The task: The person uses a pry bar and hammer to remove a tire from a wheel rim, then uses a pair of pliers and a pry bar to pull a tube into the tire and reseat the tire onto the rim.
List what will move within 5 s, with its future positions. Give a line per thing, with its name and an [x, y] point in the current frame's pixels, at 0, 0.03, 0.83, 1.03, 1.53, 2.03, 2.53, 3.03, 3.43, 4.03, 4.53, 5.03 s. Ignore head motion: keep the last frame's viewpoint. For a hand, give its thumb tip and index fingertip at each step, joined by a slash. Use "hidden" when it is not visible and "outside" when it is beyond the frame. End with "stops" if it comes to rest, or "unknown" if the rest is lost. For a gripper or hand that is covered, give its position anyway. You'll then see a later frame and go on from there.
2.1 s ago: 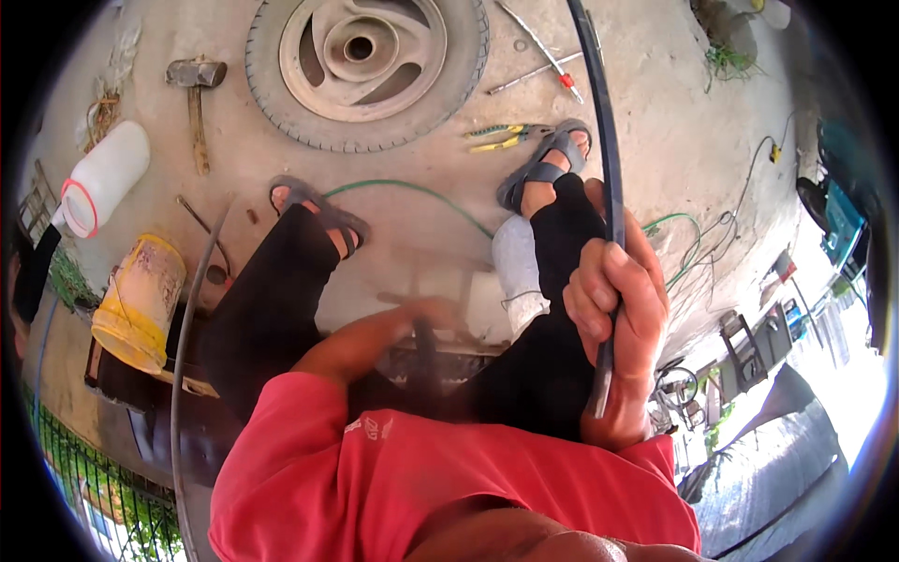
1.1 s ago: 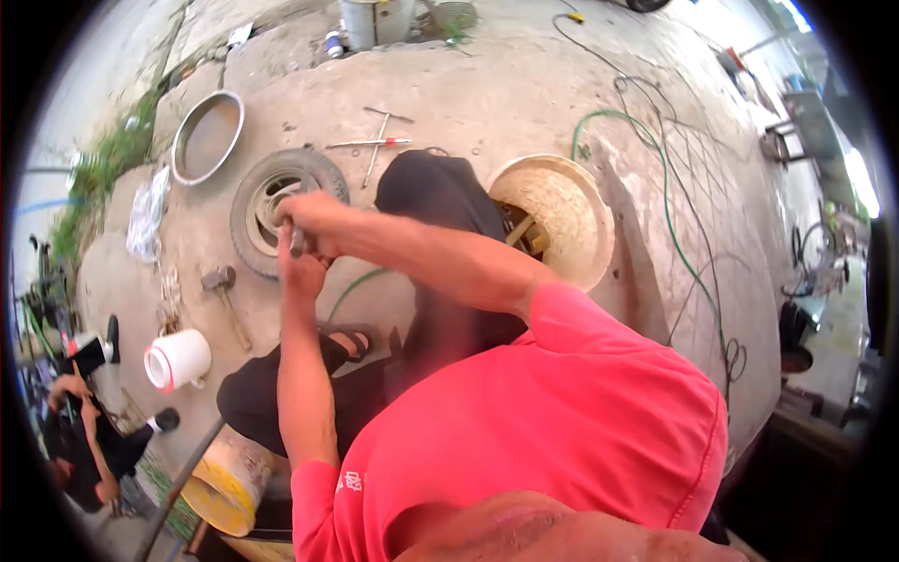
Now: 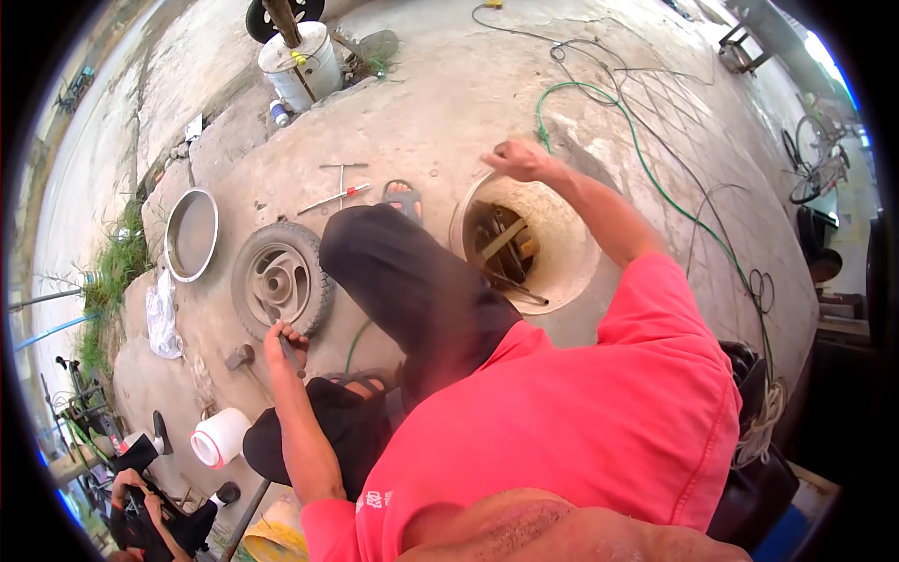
dark steel pry bar: [288, 347] [285, 347] [305, 329] [313, 338] [318, 331] [321, 323] [321, 313] [322, 304] [316, 303] [295, 214] [306, 209] [314, 200]
cream plastic tool bucket: [527, 239] [530, 238] [564, 171] stops
left hand: [282, 317]/[286, 324] [280, 319]/[284, 326] [296, 313]/[302, 319] [314, 325]/[318, 329] [333, 343]/[339, 340] [344, 332]/[353, 331] [348, 312]/[357, 313] [347, 301]/[358, 302] [328, 310]/[341, 306] [338, 299]/[314, 302] [336, 290]/[304, 279] [262, 272]/[265, 266]
right hand: [485, 160]/[502, 167] [505, 153]/[520, 162] [572, 113]/[565, 99] [358, 182]/[345, 174] [339, 334]/[333, 322] [350, 318]/[346, 313] [356, 308]/[343, 305] [365, 304]/[345, 302] [340, 310]/[331, 308] [279, 212]/[305, 214] [296, 201]/[316, 202] [292, 189]/[321, 191]

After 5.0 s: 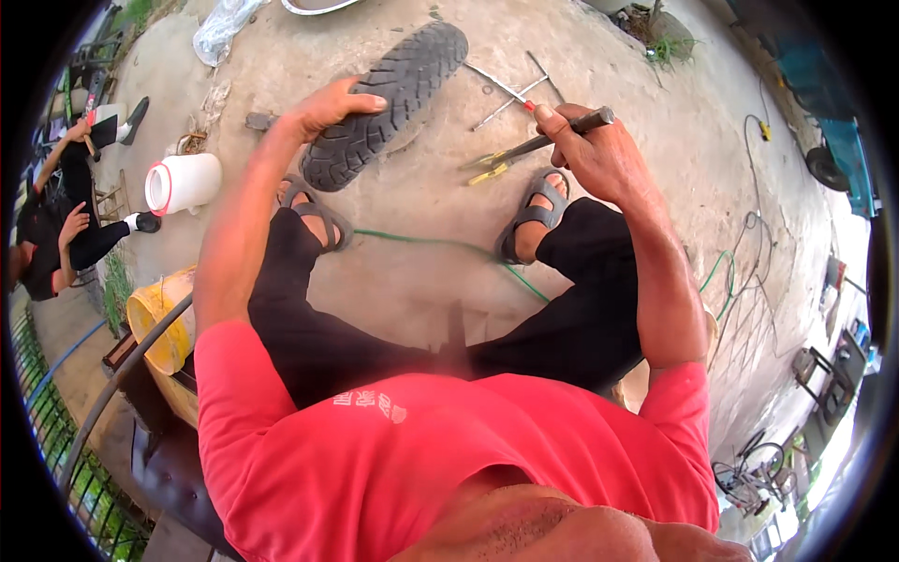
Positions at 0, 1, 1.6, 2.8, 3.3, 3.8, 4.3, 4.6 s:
dark steel pry bar: [539, 142] [542, 164] [541, 163] [527, 155] [496, 149] [505, 148] [470, 236] [433, 280]
scooter wheel with tire: [385, 107] [395, 144] [388, 144] [387, 169] [357, 161] [366, 138] stops
left hand: [382, 108]/[387, 95] [366, 134]/[324, 76] [361, 136]/[320, 78] [338, 220]/[335, 219] [330, 207]/[329, 216] [308, 151]/[311, 152] [389, 193]/[410, 195] [377, 202]/[381, 204]
right hand: [541, 109]/[550, 135] [526, 140]/[544, 156] [540, 148]/[552, 156] [540, 135]/[542, 131] [522, 132]/[532, 134] [516, 127]/[532, 131] [468, 300]/[461, 278] [439, 362]/[423, 335]

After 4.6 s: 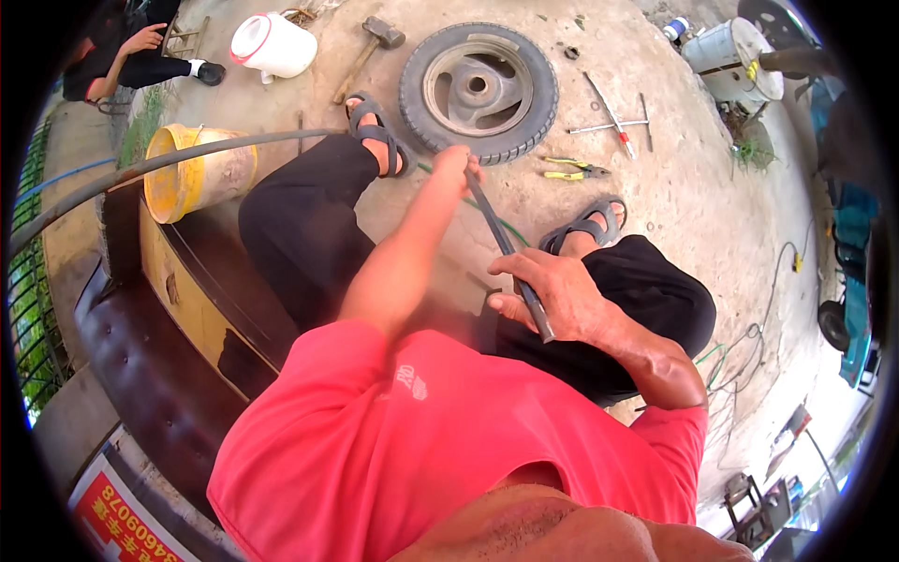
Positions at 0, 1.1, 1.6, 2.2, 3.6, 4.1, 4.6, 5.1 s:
dark steel pry bar: [500, 236] [525, 260] [546, 222] [549, 217] [574, 178] [574, 158] [587, 174] [601, 192]
left hand: [464, 150]/[467, 154] [519, 163]/[514, 174] [527, 171]/[527, 173] [558, 139]/[554, 147] [571, 133]/[572, 137] [563, 107]/[557, 120] [489, 194]/[480, 194] [459, 152]/[444, 133]
right hand: [505, 301]/[501, 269] [523, 318]/[522, 288] [552, 251]/[546, 225] [538, 270]/[547, 237] [576, 205]/[579, 173] [584, 185]/[583, 162] [590, 173]/[596, 155] [604, 210]/[601, 200]

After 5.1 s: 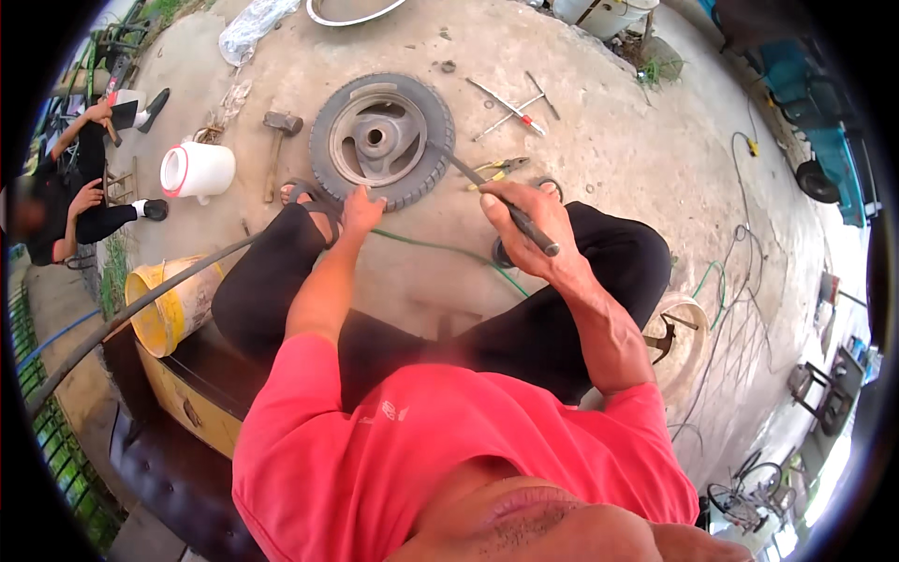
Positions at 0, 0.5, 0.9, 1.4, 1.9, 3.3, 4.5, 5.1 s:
dark steel pry bar: [480, 184] [474, 169] [481, 168] [491, 147] [490, 161] [492, 116] [495, 158] [476, 157]
scooter wheel with tire: [381, 140] [373, 140] [373, 139] [404, 151] [409, 153] [395, 175] stops
left hand: [379, 200]/[360, 189] [380, 211]/[371, 178] [383, 211]/[375, 178] [453, 205]/[433, 184] [391, 132]/[374, 110] [346, 184]/[319, 190] [303, 213]/[306, 164] [365, 132]/[362, 114]
right hand: [487, 199]/[487, 190] [489, 197]/[489, 183] [506, 190]/[505, 182] [525, 166]/[521, 165] [510, 176]/[514, 174] [516, 130]/[514, 124] [491, 143]/[492, 142] [477, 145]/[475, 144]

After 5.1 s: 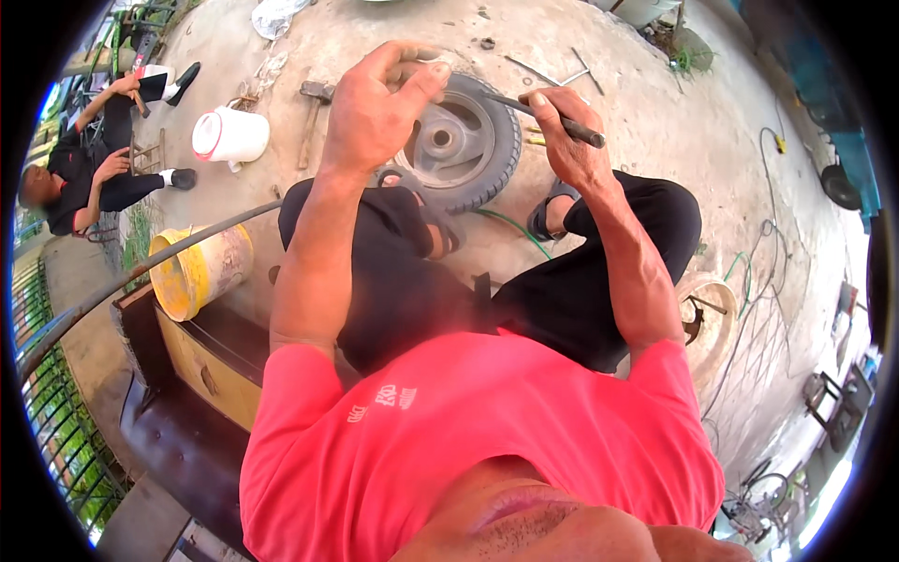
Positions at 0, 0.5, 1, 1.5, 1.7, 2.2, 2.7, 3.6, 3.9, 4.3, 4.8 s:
dark steel pry bar: [534, 111] [537, 115] [528, 119] [527, 120] [538, 119] [505, 124] [508, 133] [560, 123] [591, 103] [560, 125] [584, 84]
left hand: [438, 72]/[431, 59] [424, 75]/[420, 63] [428, 81]/[421, 68] [415, 79]/[398, 60] [413, 83]/[392, 55] [426, 87]/[411, 71] [403, 87]/[389, 72] [398, 99]/[387, 82] [421, 104]/[407, 83] [438, 113]/[422, 90] [440, 119]/[425, 95]
right hand: [536, 98]/[532, 101] [538, 113]/[532, 103] [537, 123]/[531, 112] [539, 124]/[529, 116] [578, 106]/[553, 111] [560, 97]/[537, 121] [556, 97]/[537, 123] [640, 88]/[616, 114] [675, 89]/[648, 111] [580, 135]/[572, 106] [634, 44]/[612, 66]

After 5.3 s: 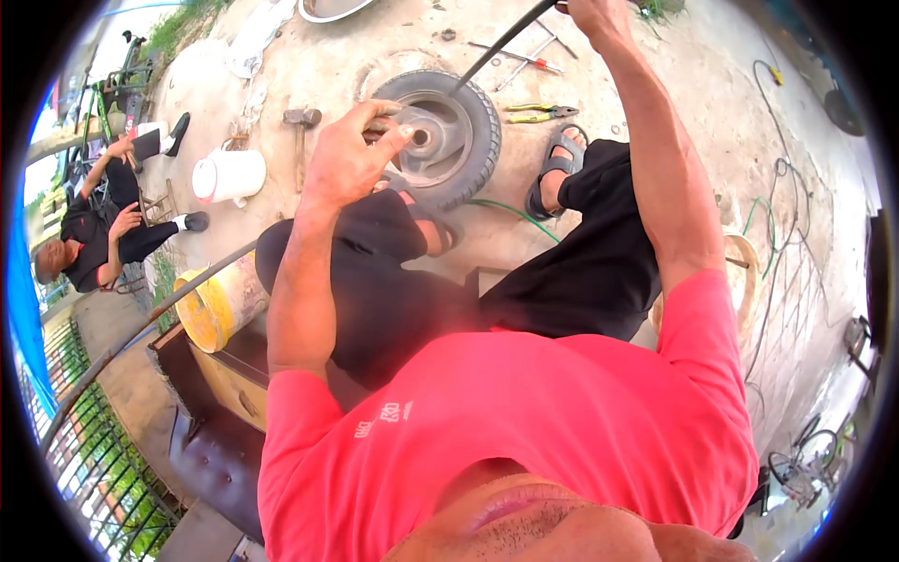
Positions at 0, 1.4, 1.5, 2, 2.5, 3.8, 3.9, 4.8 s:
dark steel pry bar: [511, 34] [508, 5] [503, 9] [497, 11] [497, 5] [494, 20] stops
left hand: [408, 134]/[397, 113] [430, 183]/[439, 142] [430, 187]/[443, 146] [446, 199]/[465, 158] [522, 175]/[566, 114] [499, 175]/[511, 137] [479, 203]/[494, 171] [466, 200]/[479, 167]

